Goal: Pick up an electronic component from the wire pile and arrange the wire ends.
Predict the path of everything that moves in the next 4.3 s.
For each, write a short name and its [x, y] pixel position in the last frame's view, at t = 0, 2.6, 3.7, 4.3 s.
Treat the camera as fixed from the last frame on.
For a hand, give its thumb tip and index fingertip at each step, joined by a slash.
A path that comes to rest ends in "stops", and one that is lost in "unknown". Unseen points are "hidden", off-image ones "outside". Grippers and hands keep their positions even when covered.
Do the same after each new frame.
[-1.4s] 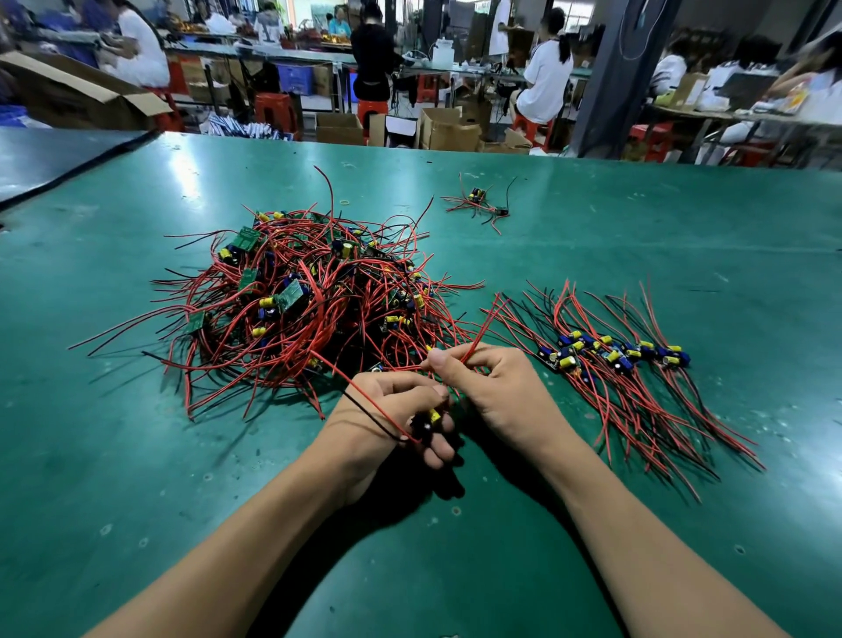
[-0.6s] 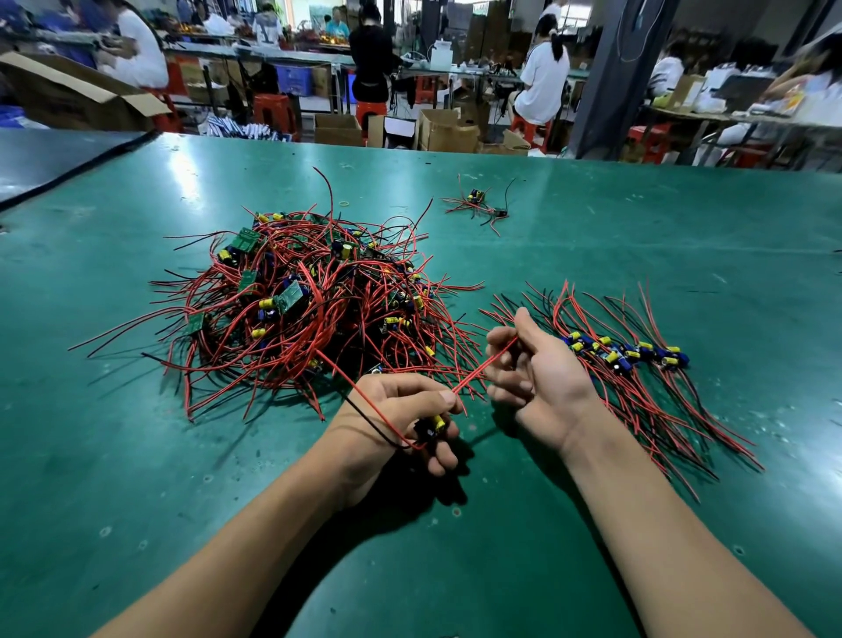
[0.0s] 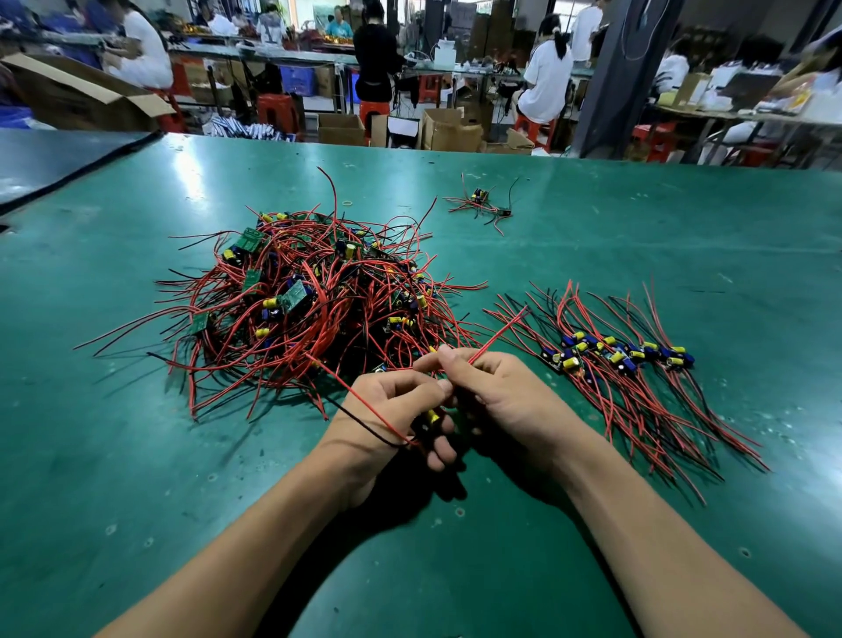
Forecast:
small circuit board with red and black wires: [428, 422] [451, 383] [460, 420] [445, 434]
left hand: [452, 384]/[452, 404] [451, 365]/[459, 378] [470, 396]/[470, 402] [463, 394]/[472, 420]
right hand: [436, 352]/[413, 379] [449, 357]/[441, 360] [476, 311]/[464, 365] [430, 352]/[409, 389]

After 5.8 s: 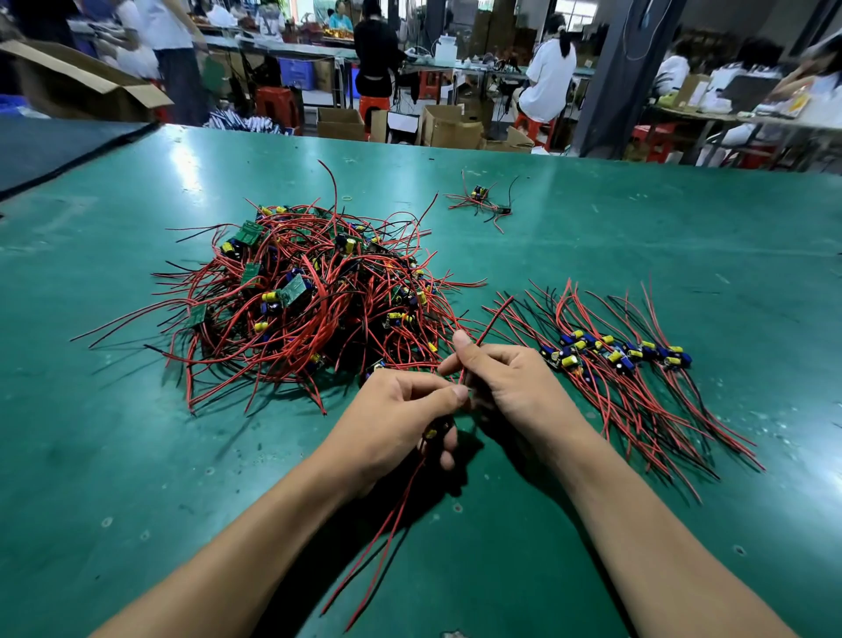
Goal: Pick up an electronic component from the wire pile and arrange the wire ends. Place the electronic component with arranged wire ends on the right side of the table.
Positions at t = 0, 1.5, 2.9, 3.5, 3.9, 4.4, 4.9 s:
small circuit board with red and black wires: [435, 429] [433, 438] [560, 341] hidden hidden hidden hidden
small circuit board with red and black wires: [375, 368] [375, 368] [375, 368] [373, 375] [382, 374] [391, 386] [389, 384]
left hand: [465, 392]/[471, 416] [466, 406]/[474, 425] [426, 354]/[428, 366] [388, 368]/[382, 352] [405, 368]/[398, 367] [417, 377]/[408, 378] [413, 375]/[405, 376]
right hand: [456, 332]/[442, 372] [509, 308]/[481, 345] [529, 332]/[537, 324] [527, 354]/[526, 337] [534, 351]/[530, 336] [509, 350]/[531, 336] [513, 342]/[525, 323]

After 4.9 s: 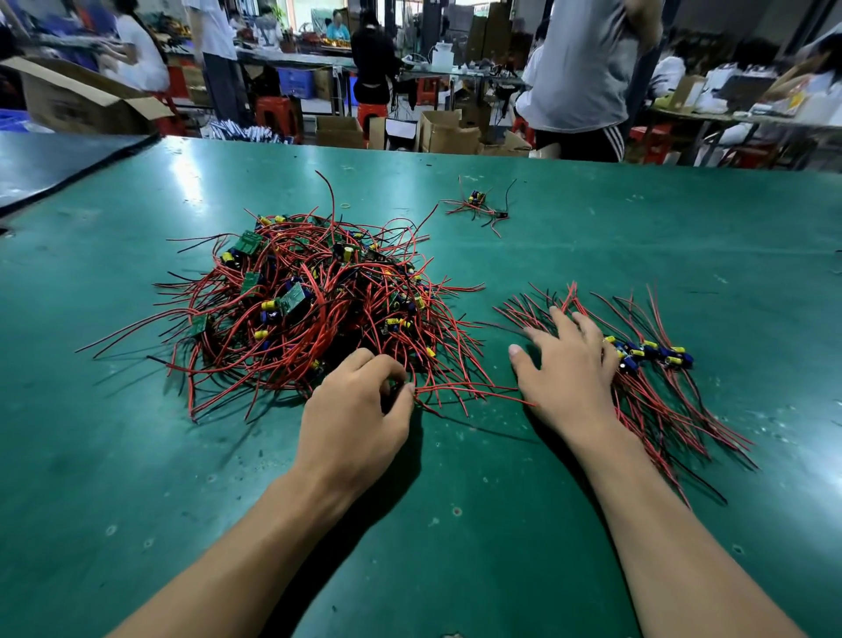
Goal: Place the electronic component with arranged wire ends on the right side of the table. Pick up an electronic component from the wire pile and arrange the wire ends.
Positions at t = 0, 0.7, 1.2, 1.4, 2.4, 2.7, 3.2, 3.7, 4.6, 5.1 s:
small circuit board with red and black wires: [389, 389] [406, 359] [442, 354] [463, 339] [455, 375] [456, 378] [450, 428] [437, 431] [437, 437] [431, 433]
left hand: [414, 380]/[406, 381] [411, 348]/[409, 356] [426, 367]/[436, 355] [437, 378]/[443, 383] [466, 409]/[462, 388] [465, 404]/[458, 397] [456, 397]/[467, 399] [451, 388]/[462, 410] [451, 397]/[465, 408] [448, 389]/[457, 409]
right hand: [512, 346]/[524, 327] [476, 371]/[456, 350] [453, 344]/[446, 356] [471, 329]/[458, 348] [454, 340]/[459, 378] [457, 346]/[448, 361] [462, 347]/[439, 362] [430, 365]/[411, 381] [468, 324]/[446, 366] [457, 337]/[440, 374]

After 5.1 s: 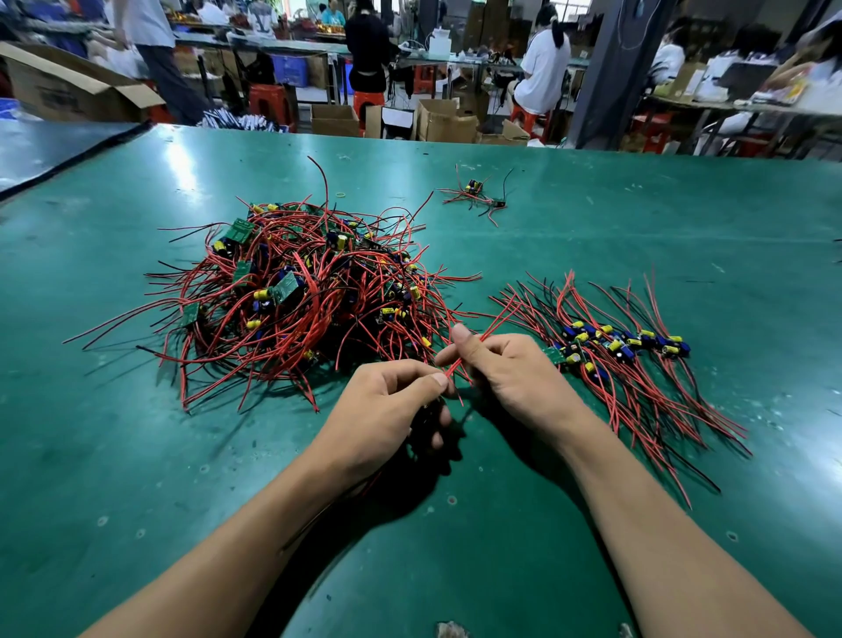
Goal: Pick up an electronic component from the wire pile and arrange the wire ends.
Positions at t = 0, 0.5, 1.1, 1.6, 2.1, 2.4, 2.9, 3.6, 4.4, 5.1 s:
small circuit board with red and black wires: [425, 421] [432, 428] [426, 424] [435, 429] [421, 366] [410, 342] [426, 348] [448, 385] [439, 409] [438, 424]
left hand: [443, 378]/[452, 398] [451, 386]/[459, 406] [449, 384]/[459, 404] [457, 390]/[464, 411] [416, 333]/[425, 336] [389, 312]/[396, 321] [416, 330]/[433, 358] [448, 388]/[430, 372] [448, 380]/[456, 387] [457, 391]/[461, 406]
right hand: [452, 325]/[435, 363] [502, 293]/[491, 338] [496, 303]/[476, 323] [510, 299]/[515, 334] [439, 351]/[447, 361] [399, 369]/[437, 382] [441, 336]/[449, 377] [455, 330]/[441, 356] [428, 346]/[409, 380] [460, 322]/[431, 351]

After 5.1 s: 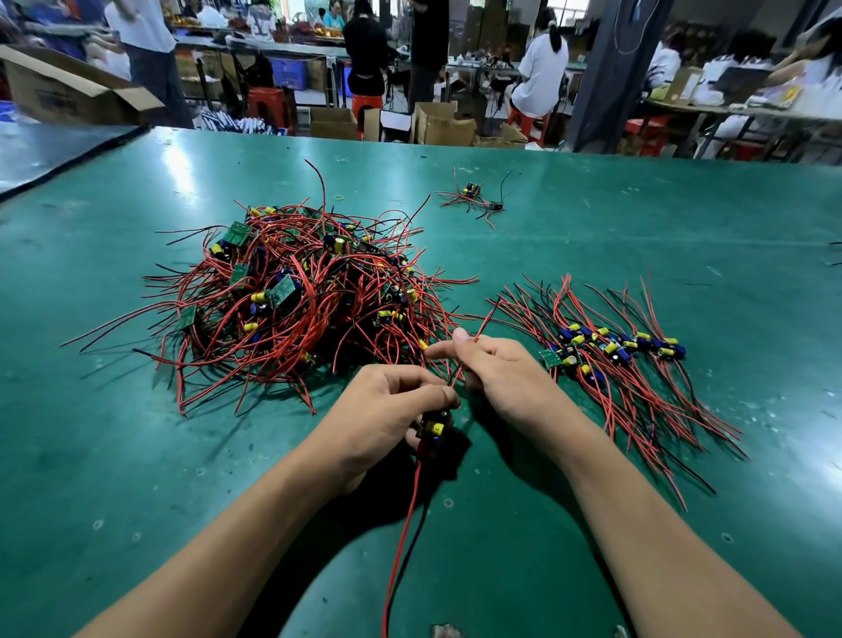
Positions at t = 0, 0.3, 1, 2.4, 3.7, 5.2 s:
small circuit board with red and black wires: [434, 428] [432, 432] [425, 433] [427, 447] [418, 440] [445, 402]
left hand: [453, 395]/[456, 410] [455, 396]/[462, 407] [451, 395]/[448, 413] [459, 407]/[465, 421] [457, 400]/[461, 423] [375, 322]/[428, 327]
right hand: [456, 326]/[428, 354] [460, 316]/[420, 346] [451, 327]/[427, 370] [487, 305]/[440, 312] [489, 298]/[458, 350] [412, 375]/[435, 319]

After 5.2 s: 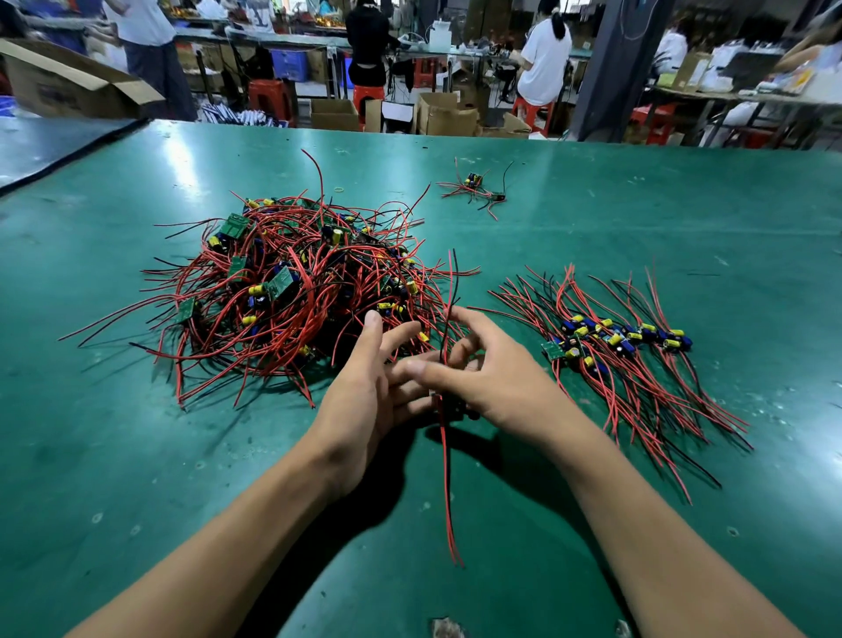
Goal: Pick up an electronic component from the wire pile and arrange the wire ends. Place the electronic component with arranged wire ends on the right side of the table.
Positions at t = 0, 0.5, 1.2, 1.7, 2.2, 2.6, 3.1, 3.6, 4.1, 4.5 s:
small circuit board with red and black wires: [445, 395] [508, 360] [578, 323] stops
small circuit board with red and black wires: hidden hidden hidden hidden hidden [402, 308] [415, 371] [423, 399] [431, 417] [419, 410]
left hand: [374, 314]/[429, 319] [414, 368]/[416, 347] [409, 374]/[417, 355] [451, 388]/[445, 384] [431, 359]/[435, 362] [402, 356]/[406, 355] [418, 341]/[438, 362] [445, 371]/[457, 383] [449, 374]/[458, 381] [452, 377]/[460, 392]
right hand: [412, 367]/[435, 311] [520, 329]/[553, 289] [464, 348]/[463, 340] [439, 367]/[435, 324] [438, 359]/[429, 348] [483, 311]/[476, 321] [474, 401]/[457, 391] [450, 361]/[451, 360] [443, 349]/[453, 354] [428, 359]/[424, 354]

